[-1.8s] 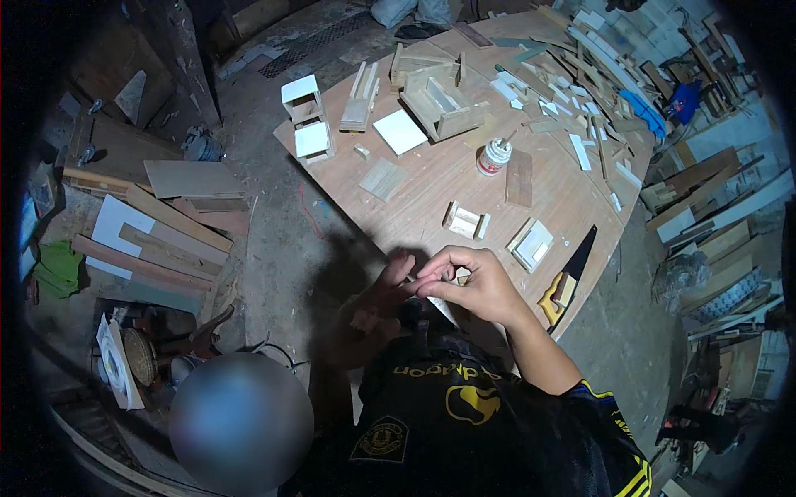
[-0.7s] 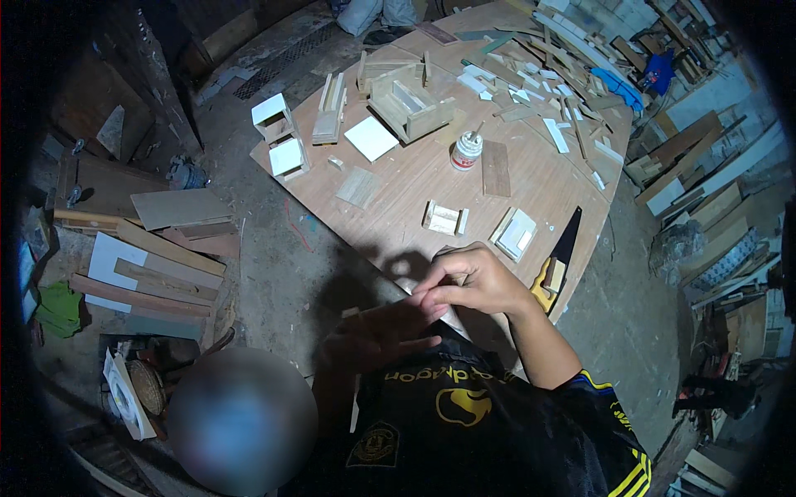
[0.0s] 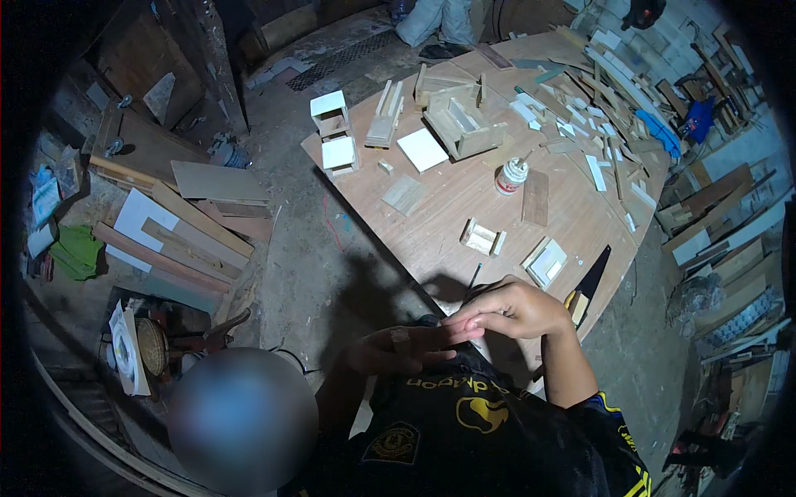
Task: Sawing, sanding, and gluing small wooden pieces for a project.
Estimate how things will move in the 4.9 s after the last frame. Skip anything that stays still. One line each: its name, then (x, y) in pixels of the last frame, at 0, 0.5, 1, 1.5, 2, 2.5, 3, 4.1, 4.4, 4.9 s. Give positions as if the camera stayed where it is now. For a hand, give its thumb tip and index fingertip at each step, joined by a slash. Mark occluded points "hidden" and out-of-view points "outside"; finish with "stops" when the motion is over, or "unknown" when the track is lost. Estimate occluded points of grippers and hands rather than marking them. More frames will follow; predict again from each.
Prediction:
small wooden block: (399, 338) (359, 303) (363, 312) hidden hidden hidden hidden (397, 287) (408, 319) (513, 351)
sanding block: (577, 307) (577, 307) (577, 307) (577, 307) (577, 307) (577, 307) (577, 307) (576, 303) (577, 298) (596, 343)
left hand: (419, 369)/(456, 333) (392, 306)/(396, 308) (391, 306)/(393, 316) (391, 287)/(394, 301) (404, 287)/(406, 298) (393, 280)/(396, 292) (395, 276)/(395, 282) (416, 280)/(415, 292) (432, 317)/(426, 322) (515, 355)/(513, 348)
right hand: (473, 325)/(455, 322) (454, 315)/(451, 311) (439, 313)/(438, 312) (443, 318)/(445, 313) (446, 326)/(445, 322) (440, 321)/(439, 317) (442, 300)/(442, 295) (562, 310)/(581, 306) (572, 303)/(577, 297) (573, 358)/(571, 319)

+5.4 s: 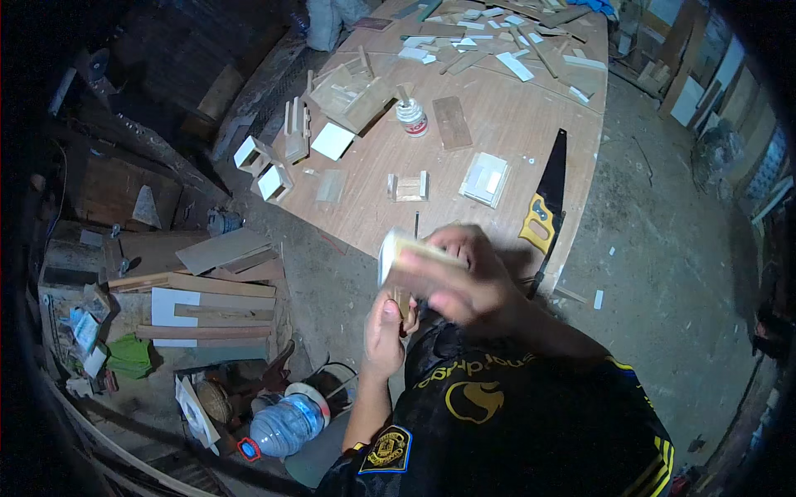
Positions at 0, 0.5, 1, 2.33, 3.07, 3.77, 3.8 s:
small wooden block: (403, 302) (394, 311) (387, 321) (388, 314) (382, 308) (404, 298) (410, 302)
sanding block: (420, 265) (380, 267) (377, 272) (404, 248) (410, 234) (410, 263) (410, 263)
left hand: (392, 306)/(415, 300) (378, 319)/(399, 311) (364, 323)/(394, 320) (364, 300)/(400, 332) (363, 292)/(400, 310) (391, 307)/(386, 285) (397, 307)/(391, 287)
right hand: (428, 295)/(408, 253) (403, 286)/(376, 263) (395, 303)/(369, 278) (418, 283)/(415, 218) (420, 262)/(424, 218) (421, 287)/(424, 232) (421, 288)/(423, 232)

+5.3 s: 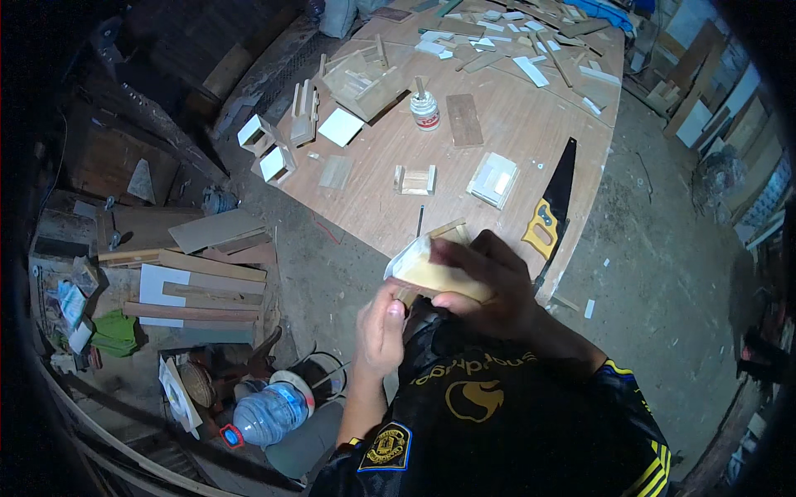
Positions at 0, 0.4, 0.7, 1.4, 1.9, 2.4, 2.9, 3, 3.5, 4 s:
small wooden block: (405, 298) (406, 291) (415, 293) (402, 295) (415, 294) (409, 291) (401, 287) (387, 285) (395, 289) (405, 293)
sanding block: (433, 272) (420, 265) (420, 272) (427, 264) (419, 257) (418, 213) (405, 246) (411, 261) (422, 242) (413, 254)
left hand: (410, 302)/(408, 285) (410, 297)/(405, 279) (411, 296)/(410, 277) (406, 297)/(403, 281) (406, 297)/(402, 279) (399, 299)/(408, 277) (399, 291)/(400, 272) (390, 286)/(396, 269) (372, 292)/(406, 292) (402, 293)/(407, 297)
right hand: (442, 292)/(440, 236) (434, 295)/(429, 264) (439, 288)/(430, 257) (431, 290)/(428, 234) (422, 279)/(420, 228) (421, 249)/(422, 196) (411, 280)/(402, 237) (422, 284)/(416, 251) (432, 264)/(434, 204) (416, 289)/(406, 253)

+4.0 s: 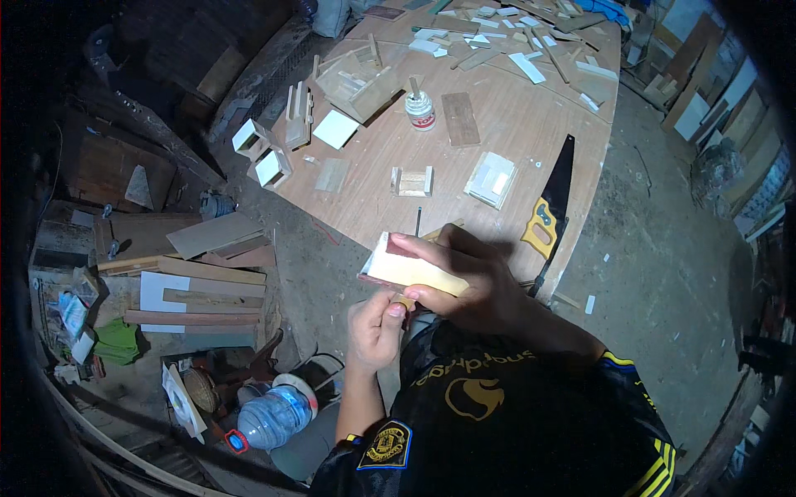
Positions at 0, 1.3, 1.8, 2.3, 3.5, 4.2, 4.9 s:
small wooden block: (403, 302) (389, 273) (398, 269) (427, 284) (428, 291) (417, 289) (417, 277)
sanding block: (409, 267) (432, 256) (424, 266) (453, 256) (451, 268) (478, 219) (492, 244)
left hand: (400, 304)/(406, 305) (374, 279)/(399, 273) (390, 275)/(406, 260) (424, 292)/(430, 286) (426, 286)/(433, 291) (402, 288)/(424, 300) (414, 270)/(415, 269)
right hand: (414, 301)/(401, 269) (430, 288)/(440, 239) (439, 296)/(423, 255) (454, 293)/(461, 219) (456, 296)/(455, 232) (487, 246)/(486, 191) (501, 244)/(508, 216)

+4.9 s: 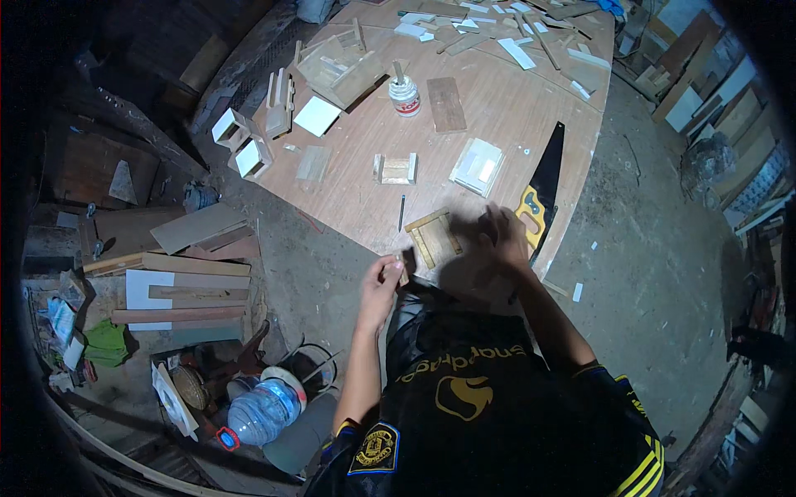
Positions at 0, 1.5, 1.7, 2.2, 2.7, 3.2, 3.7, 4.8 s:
small wooden block: (400, 268) (429, 230) (425, 231) (426, 232) (429, 232) (429, 232) (429, 230) (394, 254)
left hand: (397, 261)/(399, 260) (431, 237)/(425, 225) (419, 238)/(414, 228) (425, 240)/(420, 229) (428, 240)/(423, 230) (427, 239)/(423, 230) (427, 239)/(423, 229) (385, 260)/(395, 250)
right hand: (488, 232)/(496, 204) (524, 253)/(520, 248) (525, 253)/(521, 248) (525, 253)/(520, 248) (527, 252)/(523, 248) (526, 255)/(521, 249) (525, 255)/(521, 249) (489, 247)/(486, 236)

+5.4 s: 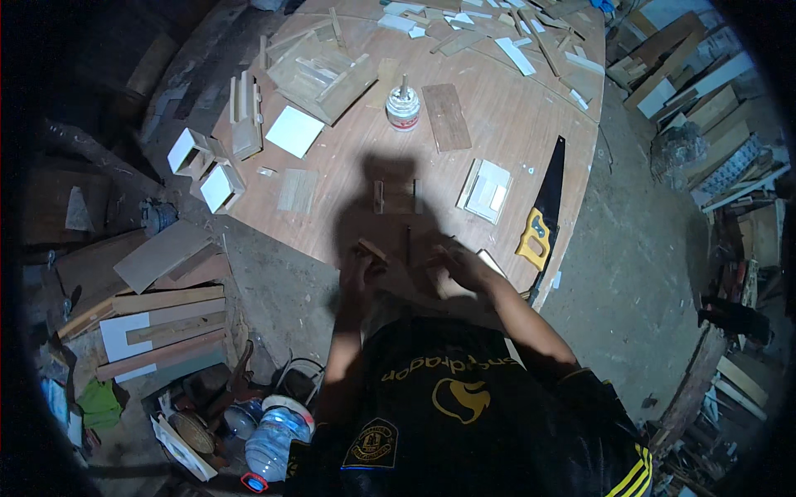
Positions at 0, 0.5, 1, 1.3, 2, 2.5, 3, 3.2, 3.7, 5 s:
small wooden block: (372, 250) (350, 206) (345, 211) (348, 201) (374, 221) (381, 322) (418, 383) (414, 383) (410, 394) (383, 405)
flat glue applicator stick: (404, 86) (404, 86) (409, 84) (418, 72) (461, 237) (463, 337) (483, 359) (491, 346) (480, 369) (502, 388)
left hand: (370, 259)/(373, 246) (343, 211)/(351, 201) (328, 218)/(348, 202) (341, 206)/(348, 185) (354, 216)/(379, 208) (358, 338)/(401, 314) (393, 397)/(430, 379) (385, 390)/(421, 371) (381, 405)/(425, 382) (381, 434)/(370, 372)
right hand: (435, 258)/(422, 249) (429, 98)/(428, 106) (409, 83)/(419, 79) (455, 64)/(452, 65) (489, 302)/(481, 266) (520, 345)/(513, 325) (537, 353)/(531, 341) (542, 349)/(540, 337) (535, 359)/(533, 349) (556, 371)/(558, 376)

